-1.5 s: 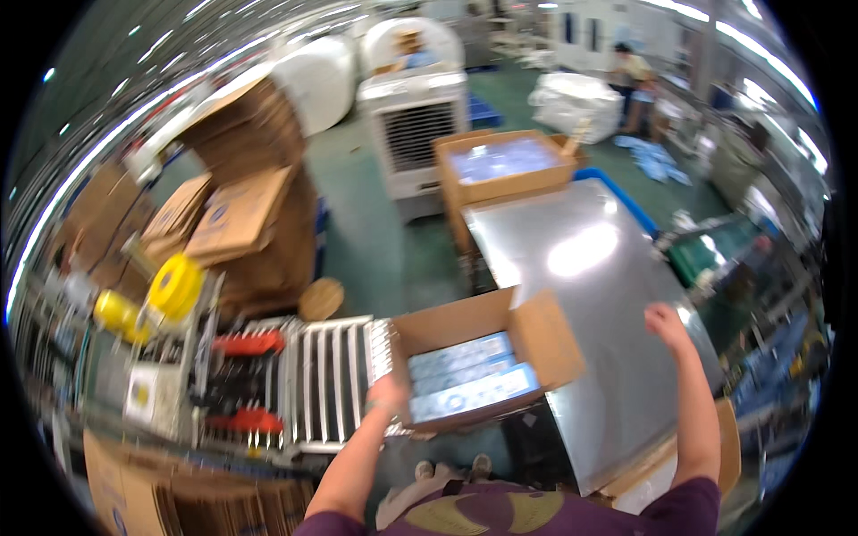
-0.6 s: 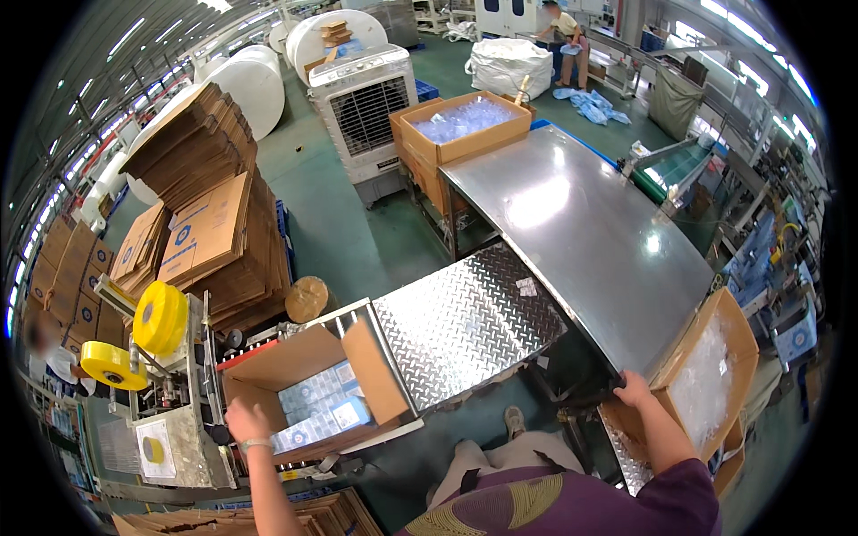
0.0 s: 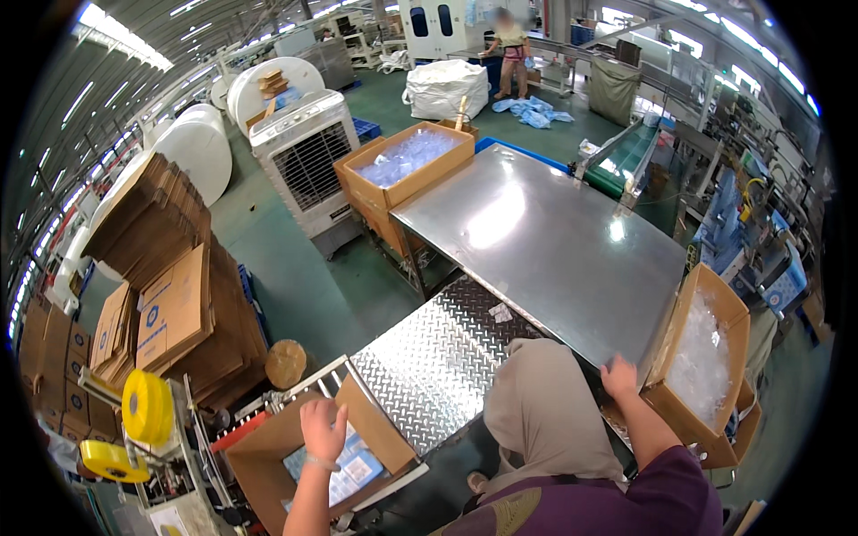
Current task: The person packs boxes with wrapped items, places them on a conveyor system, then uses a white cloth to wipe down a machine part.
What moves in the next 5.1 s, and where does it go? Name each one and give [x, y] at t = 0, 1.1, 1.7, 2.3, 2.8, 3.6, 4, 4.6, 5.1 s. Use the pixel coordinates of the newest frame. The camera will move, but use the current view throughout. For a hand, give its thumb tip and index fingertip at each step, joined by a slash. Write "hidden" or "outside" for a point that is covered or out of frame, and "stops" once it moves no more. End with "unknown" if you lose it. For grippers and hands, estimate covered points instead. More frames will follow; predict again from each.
left hand: [347, 407]/[335, 400] [259, 368]/[257, 370] [149, 240]/[149, 246] [252, 250]/[251, 253] [246, 178]/[247, 179] [322, 104]/[324, 104] [345, 117]/[346, 118] [390, 88]/[390, 90] [400, 94]/[399, 97]
right hand: [601, 372]/[616, 358] [462, 236]/[478, 228] [468, 242]/[487, 233] [437, 93]/[446, 91] [386, 40]/[393, 46] [348, 98]/[354, 94] [361, 96]/[365, 97] [421, 80]/[424, 82] [429, 93]/[432, 94]

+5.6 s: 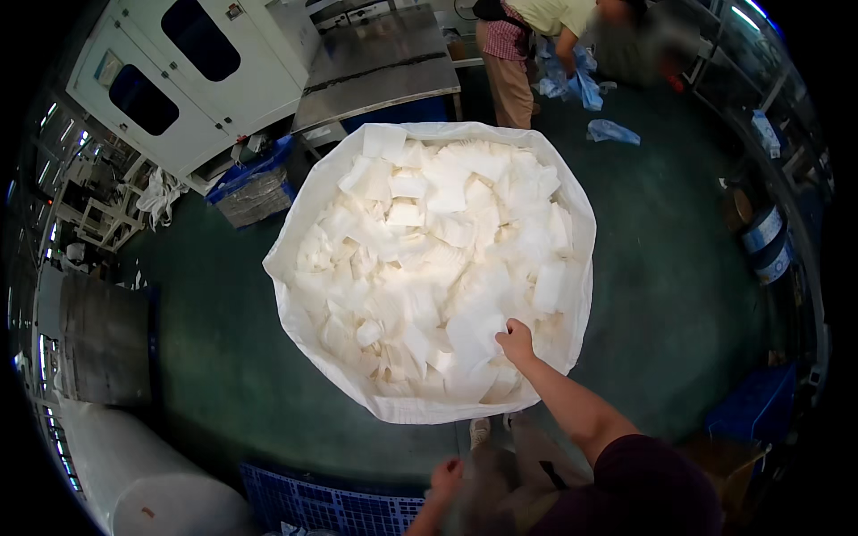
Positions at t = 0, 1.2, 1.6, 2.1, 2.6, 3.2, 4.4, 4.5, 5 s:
white folded tissue cloth: [476, 335] [504, 303] [593, 384] [731, 347] [776, 359] [785, 393] [780, 379] [778, 382] [770, 405]
left hand: [463, 462]/[460, 460] [457, 417]/[455, 411] [595, 370]/[600, 362] [751, 336]/[747, 333] [790, 313]/[787, 316] [798, 330]/[796, 332] [802, 360]/[803, 373] [802, 359]/[803, 373] [807, 353]/[804, 370]
right hand: [497, 338]/[501, 336] [515, 317]/[521, 315] [605, 395]/[602, 379] [736, 353]/[728, 346] [774, 374]/[772, 374] [783, 398]/[783, 398] [778, 385]/[776, 388] [776, 387]/[774, 391] [770, 405]/[767, 409]

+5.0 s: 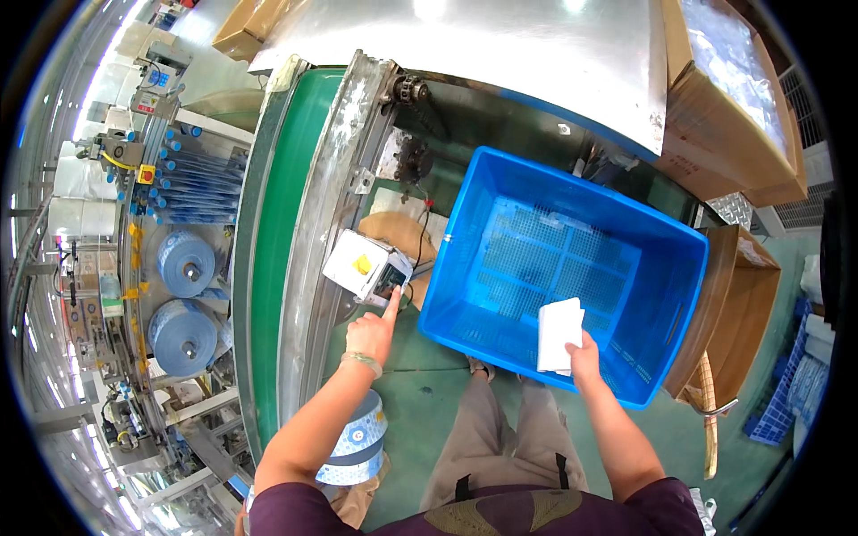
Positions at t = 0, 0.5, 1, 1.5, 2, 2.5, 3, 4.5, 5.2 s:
white folded tissue cloth: [559, 335] [520, 252] [465, 161] [454, 144] [450, 162] [453, 167] [449, 189] [450, 182] [436, 190]
left hand: [374, 327]/[395, 288] [459, 429]/[463, 396] [467, 450]/[462, 427] [457, 449]/[455, 426] [463, 449]/[459, 428] [467, 450]/[462, 429] [468, 449]/[464, 429] [456, 442]/[454, 454] [457, 409]/[437, 409]
right hand: [566, 345]/[567, 329] [531, 264]/[529, 246] [474, 165]/[476, 155] [468, 142]/[459, 135] [466, 157]/[450, 148] [450, 164]/[444, 160] [446, 189]/[446, 181] [442, 180]/[445, 177] [435, 186]/[437, 182]

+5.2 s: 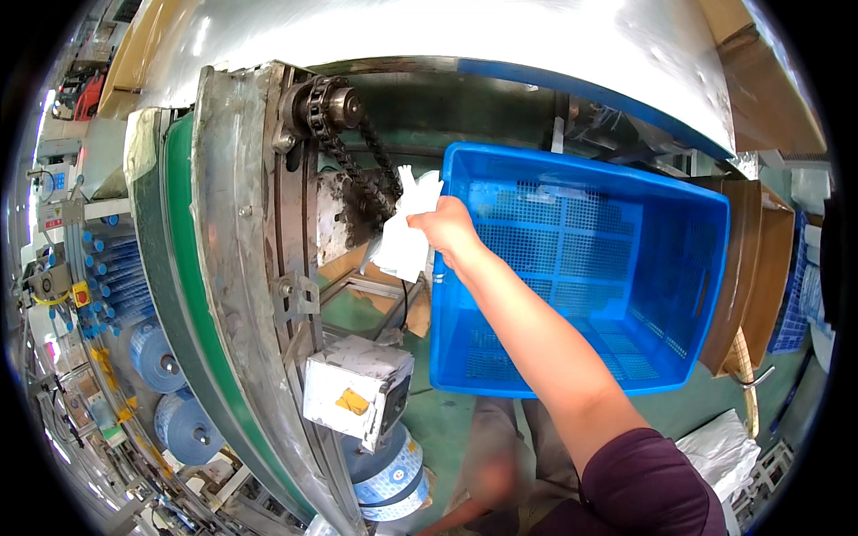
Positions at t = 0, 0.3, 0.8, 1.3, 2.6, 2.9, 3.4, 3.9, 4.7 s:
white folded tissue cloth: [408, 225] [409, 225] [411, 212] [415, 219] [491, 176] [483, 166] [485, 151] [482, 154] [446, 221]
dark metal drive chain: [353, 150] [349, 153] [338, 153] [340, 155] hidden hidden hidden hidden [411, 115]
left hand: [510, 481]/[487, 485] [509, 476]/[487, 482] [531, 473]/[531, 479] [523, 446]/[522, 436] [562, 435]/[555, 429] [528, 454]/[521, 447] [525, 457]/[519, 448] [532, 448]/[523, 443] [504, 427]/[500, 415]
right hand: [406, 222]/[406, 213] [411, 221]/[411, 216] [405, 209]/[406, 197] [403, 204]/[401, 194] [483, 152]/[472, 159] [481, 141]/[478, 145] [483, 126]/[484, 132] [485, 121]/[488, 128] [448, 203]/[445, 200]

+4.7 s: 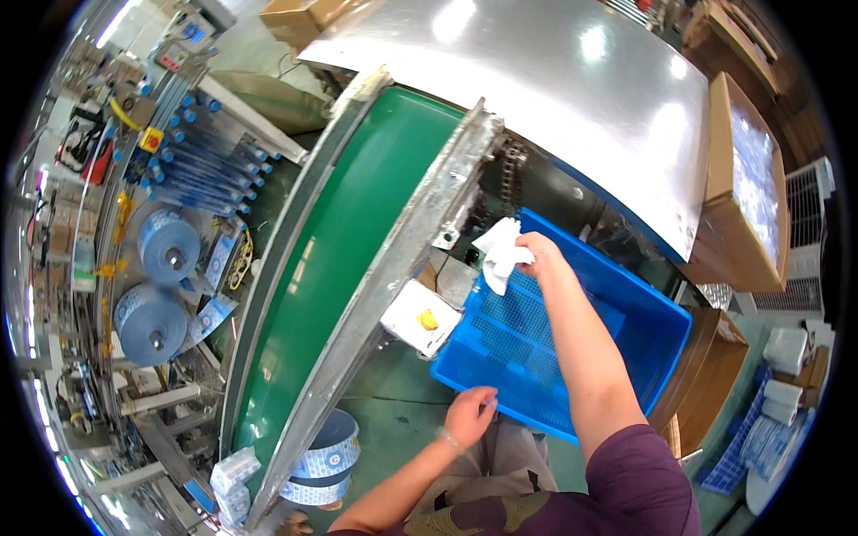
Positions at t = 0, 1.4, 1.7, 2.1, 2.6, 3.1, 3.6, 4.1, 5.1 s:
white folded tissue cloth: [501, 252] [509, 198] [503, 200] [499, 210] [500, 244] [500, 249] [507, 225] [510, 216] [502, 193]
dark metal drive chain: [512, 178] [488, 170] [483, 171] [483, 170] [492, 188] [491, 190] [494, 178] [491, 177] [505, 170]
left hand: [493, 403]/[492, 394] [442, 465]/[442, 461] [438, 454]/[436, 455] [447, 438]/[441, 443] [455, 432]/[449, 435] [452, 444]/[447, 438] [460, 445]/[461, 438] [461, 444]/[463, 441] [457, 452]/[460, 451]
right hand: [509, 241]/[506, 239] [510, 193]/[504, 186] [498, 200]/[494, 190] [493, 209]/[488, 196] [497, 240]/[494, 234] [508, 246]/[515, 248] [505, 219]/[505, 216] [515, 214]/[513, 210] [489, 208]/[497, 192]

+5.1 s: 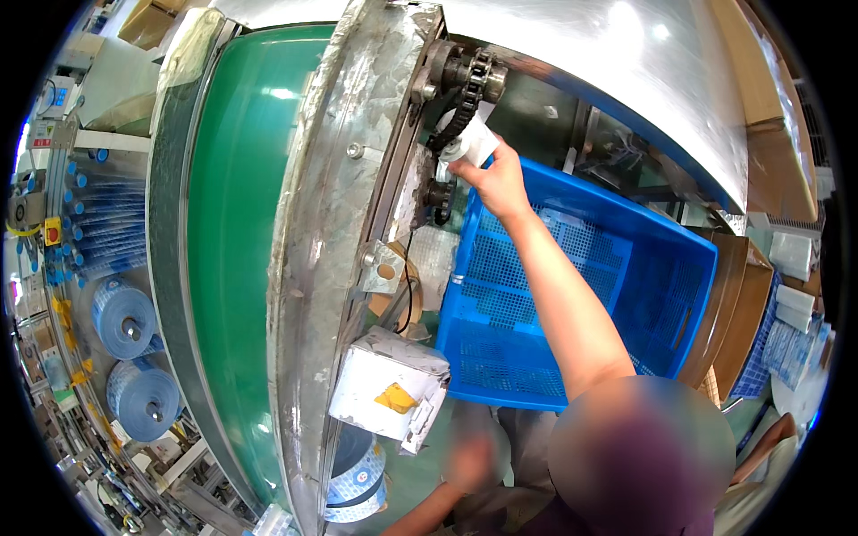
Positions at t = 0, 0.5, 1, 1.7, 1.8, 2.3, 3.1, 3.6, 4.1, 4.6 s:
white folded tissue cloth: [465, 139] [455, 138] [455, 134] [498, 172] [498, 188] [465, 197] [462, 218] [453, 220] [445, 228] [458, 237]
dark metal drive chain: [463, 105] [473, 103] [472, 102] [485, 120] [485, 129] [472, 135] [409, 134] [401, 137] [415, 138] [465, 137]
left hand: [484, 451]/[487, 447] [486, 452]/[487, 445] [487, 451]/[487, 446] [488, 453]/[488, 447] [489, 452]/[489, 446] [518, 422]/[519, 412] [511, 376]/[512, 366] [475, 294]/[456, 269] [490, 343]/[479, 326] [500, 359]/[492, 341]
right hand: [452, 166]/[458, 140] [445, 164]/[447, 149] [448, 157]/[449, 144] [503, 189]/[502, 176] [506, 205]/[504, 190] [464, 217]/[464, 211] [468, 234]/[477, 223] [452, 256]/[451, 227] [450, 248]/[446, 224] [452, 251]/[449, 240]

